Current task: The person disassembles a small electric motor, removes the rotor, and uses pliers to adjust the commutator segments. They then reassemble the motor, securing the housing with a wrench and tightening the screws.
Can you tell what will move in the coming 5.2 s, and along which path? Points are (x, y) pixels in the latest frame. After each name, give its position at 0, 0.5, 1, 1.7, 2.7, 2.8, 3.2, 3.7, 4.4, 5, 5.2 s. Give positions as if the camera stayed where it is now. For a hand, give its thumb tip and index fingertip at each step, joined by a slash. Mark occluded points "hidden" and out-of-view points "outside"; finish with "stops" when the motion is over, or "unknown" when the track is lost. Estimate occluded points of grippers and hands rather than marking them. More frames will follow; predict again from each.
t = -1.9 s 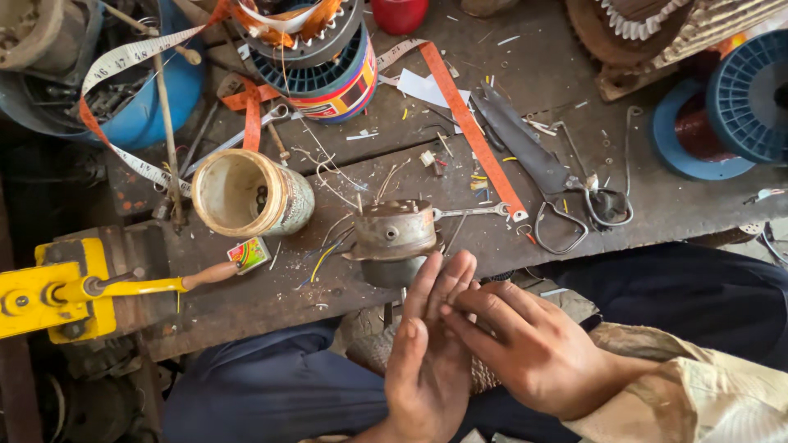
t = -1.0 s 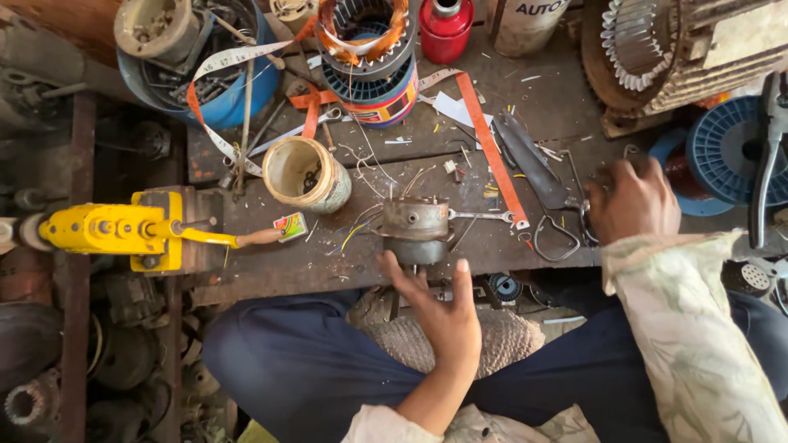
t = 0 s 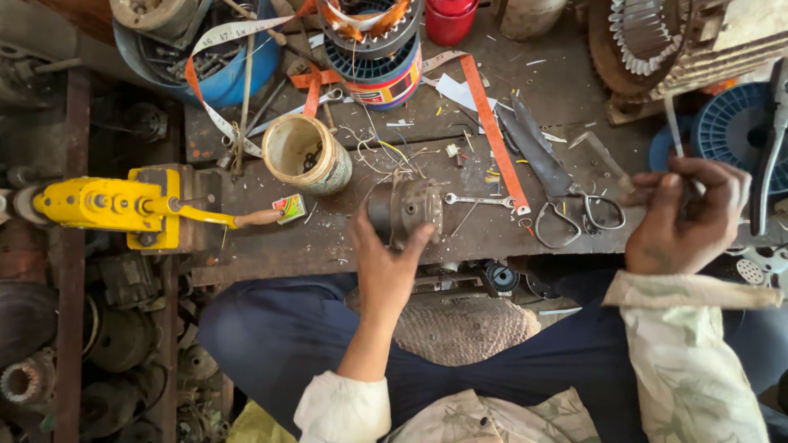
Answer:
small round metal electric motor: (405, 212) (399, 207) (400, 206) (407, 206) (416, 185) (415, 188) stops
two-pronged bent wire bracket: (646, 166) (479, 224) (462, 221) (459, 222) (493, 229) (488, 231) (475, 226) (452, 223) (451, 221) (444, 225) (471, 226)
left hand: (430, 228)/(366, 195) (417, 228)/(368, 173) (416, 231)/(369, 173) (417, 228)/(380, 174) (442, 204)/(389, 159) (441, 205)/(387, 160) (435, 206)/(381, 160) (433, 209)/(378, 158) (436, 209)/(379, 159) (438, 206)/(379, 156) (445, 209)/(383, 155)
right hand: (669, 180)/(672, 171) (512, 224)/(504, 212) (498, 236)/(491, 214) (481, 229)/(476, 216) (623, 157)/(621, 151) (615, 154)/(617, 150) (517, 184)/(520, 173) (463, 202)/(464, 194) (465, 225)/(458, 203) (445, 204)/(452, 191) (487, 187)/(495, 174)

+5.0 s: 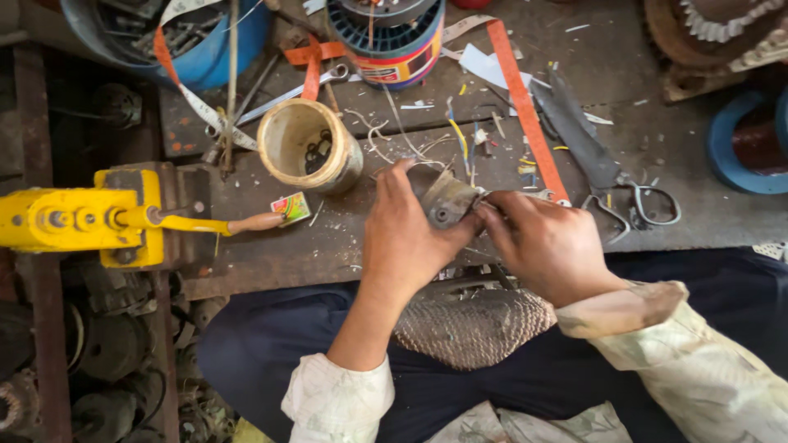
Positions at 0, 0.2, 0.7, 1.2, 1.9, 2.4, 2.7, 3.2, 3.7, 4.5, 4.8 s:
small round metal electric motor: (445, 198) (446, 196) (458, 196) (441, 204) (448, 205) (453, 202) (457, 200) (458, 202) (463, 198) (468, 189) (469, 196)
two-pronged bent wire bracket: (488, 242) (522, 244) (532, 241) (490, 233) (495, 228) (499, 226) (499, 226) (501, 227) (509, 223) stops
left hand: (477, 218)/(407, 159) (488, 222)/(412, 158) (515, 253)/(448, 205) (567, 262)/(562, 251) (565, 266)/(559, 249) (559, 263)/(557, 241) (563, 264)/(560, 244) (561, 271)/(555, 250) (570, 275)/(570, 261) (574, 281)/(587, 258) (578, 289)/(586, 275)
right hand: (486, 216)/(494, 199) (537, 196)/(545, 180) (674, 168)/(691, 162) (630, 172)/(642, 162) (526, 217)/(524, 206) (525, 220)/(529, 208) (521, 222)/(535, 208) (526, 213)/(534, 211) (497, 249)/(538, 200) (473, 263)/(537, 214) (474, 256)/(544, 219)

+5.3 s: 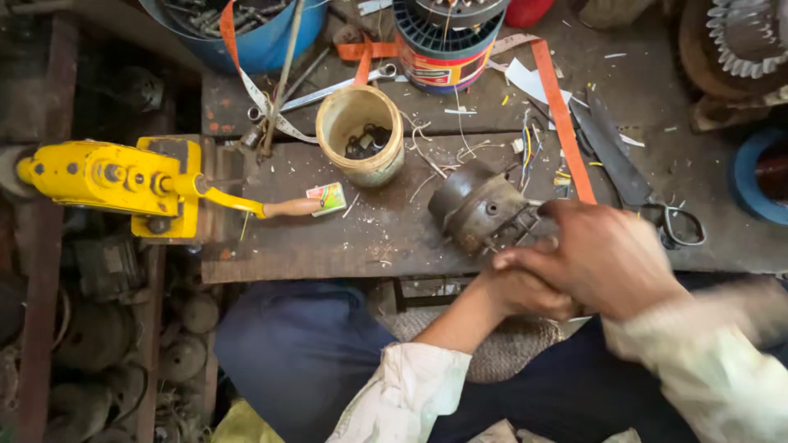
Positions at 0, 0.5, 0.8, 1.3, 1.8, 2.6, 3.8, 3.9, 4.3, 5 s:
small round metal electric motor: (478, 207) (477, 194) (459, 191) (468, 202) (465, 218) (472, 205) (495, 207) (493, 205) (490, 205) (502, 201)
two-pronged bent wire bracket: (517, 234) (518, 222) (496, 224) (520, 255) (543, 298) (551, 309) (559, 315) (559, 314) (563, 311) (547, 293)
left hand: (569, 280)/(577, 268) (584, 273)/(573, 269) (562, 266)/(582, 252) (484, 264)/(413, 191) (471, 258)/(419, 176) (522, 299)/(572, 267) (576, 295)/(582, 291) (572, 297)/(577, 290) (558, 294)/(590, 275) (534, 262)/(507, 148)
right hand: (493, 257)/(546, 217) (572, 196)/(596, 176) (714, 165)/(721, 152) (680, 161)/(698, 159) (545, 246)/(540, 242) (545, 275)/(563, 253) (573, 228)/(579, 216) (577, 208)/(583, 194) (542, 143)/(532, 146) (566, 233)/(549, 232)

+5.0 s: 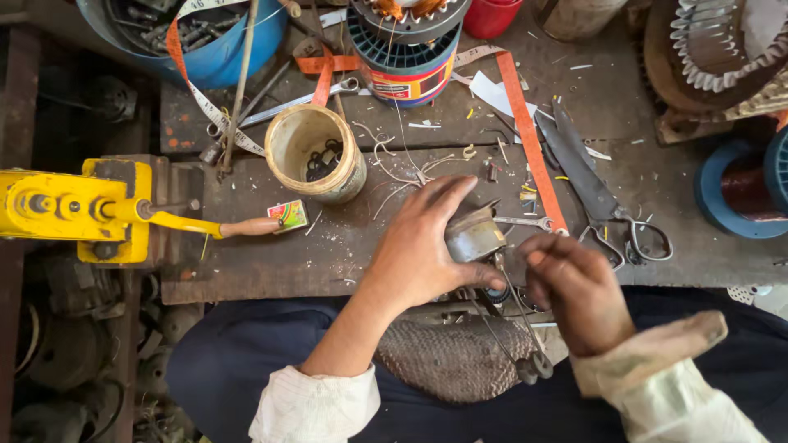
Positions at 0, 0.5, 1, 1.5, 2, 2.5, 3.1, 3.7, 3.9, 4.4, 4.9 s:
two-pronged bent wire bracket: (511, 322) (502, 336) (504, 336) (510, 331) (513, 330) (506, 322) stops
left hand: (501, 289)/(472, 175) (502, 280)/(476, 184) (503, 281)/(474, 182) (503, 271)/(473, 183) (506, 261)/(475, 180) (498, 244)/(472, 188) (503, 244)/(479, 193) (504, 247)/(477, 194) (503, 248)/(475, 195) (503, 249)/(473, 196) (502, 246)/(467, 189)
right hand: (537, 256)/(521, 255) (502, 285)/(486, 296) (496, 288)/(485, 293) (498, 283)/(485, 278) (496, 279)/(491, 292) (489, 275)/(493, 283) (532, 262)/(536, 247) (507, 259)/(526, 253) (517, 272)/(532, 257) (555, 268)/(535, 254) (503, 266)/(531, 245)

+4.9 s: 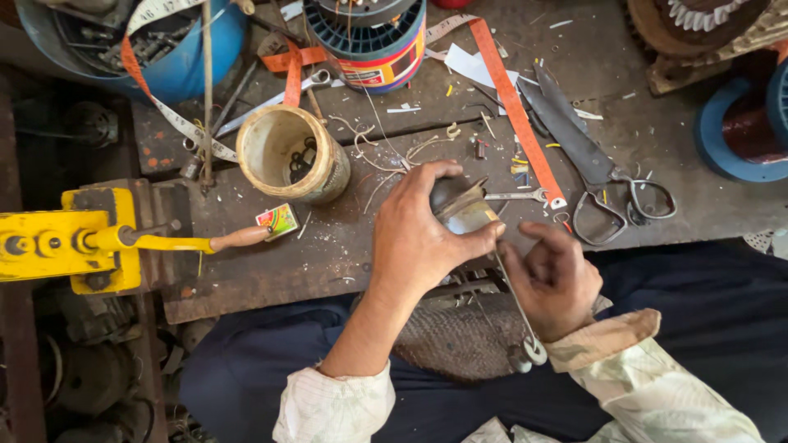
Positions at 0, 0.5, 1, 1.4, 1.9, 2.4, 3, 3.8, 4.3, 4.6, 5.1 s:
small round metal electric motor: (464, 208) (456, 216) (445, 219) (444, 219) (447, 214) stops
two-pronged bent wire bracket: (508, 305) (509, 307) (479, 278) (471, 273) (478, 263) (474, 268) (476, 267) stops
cream and black capacitor with wire leads: hidden hidden hidden hidden (570, 209) (570, 220) (707, 92) (707, 92) (674, 118) (648, 202) (613, 267)
left hand: (498, 229)/(455, 172) (495, 231)/(430, 134) (532, 348)/(564, 339) (548, 324)/(541, 318) (553, 309)/(538, 308) (570, 298)/(537, 315) (574, 293)/(538, 316) (573, 295)/(540, 315) (576, 294)/(541, 316) (572, 296)/(541, 317) (568, 291)/(536, 317)
right hand: (504, 246)/(531, 222) (484, 248)/(510, 235) (484, 249)/(503, 225) (489, 253)/(504, 222) (508, 241)/(516, 209) (573, 229)/(599, 185) (685, 159)/(680, 160) (686, 130)/(683, 127) (699, 125)/(727, 106) (708, 224)/(699, 183) (670, 284)/(674, 242)

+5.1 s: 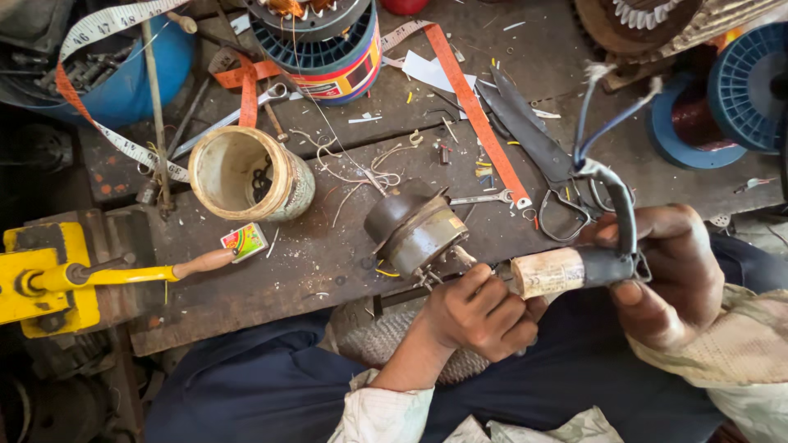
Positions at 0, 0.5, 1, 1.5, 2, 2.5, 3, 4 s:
cream and black capacitor with wire leads: (570, 269) (580, 181) (588, 115) stops
left hand: (535, 292)/(506, 322) (537, 295)/(508, 323) (535, 296)/(506, 321) (537, 302)/(505, 326) (538, 304)/(511, 327) (543, 306)/(512, 326) (539, 308)/(508, 327) (533, 298)/(512, 314)
right hand: (624, 282)/(625, 239) (636, 193)/(636, 182) (575, 194)/(562, 178) (501, 244)/(510, 229) (506, 236)/(502, 213) (487, 244)/(477, 234) (478, 240)/(485, 229) (441, 157)/(443, 146)

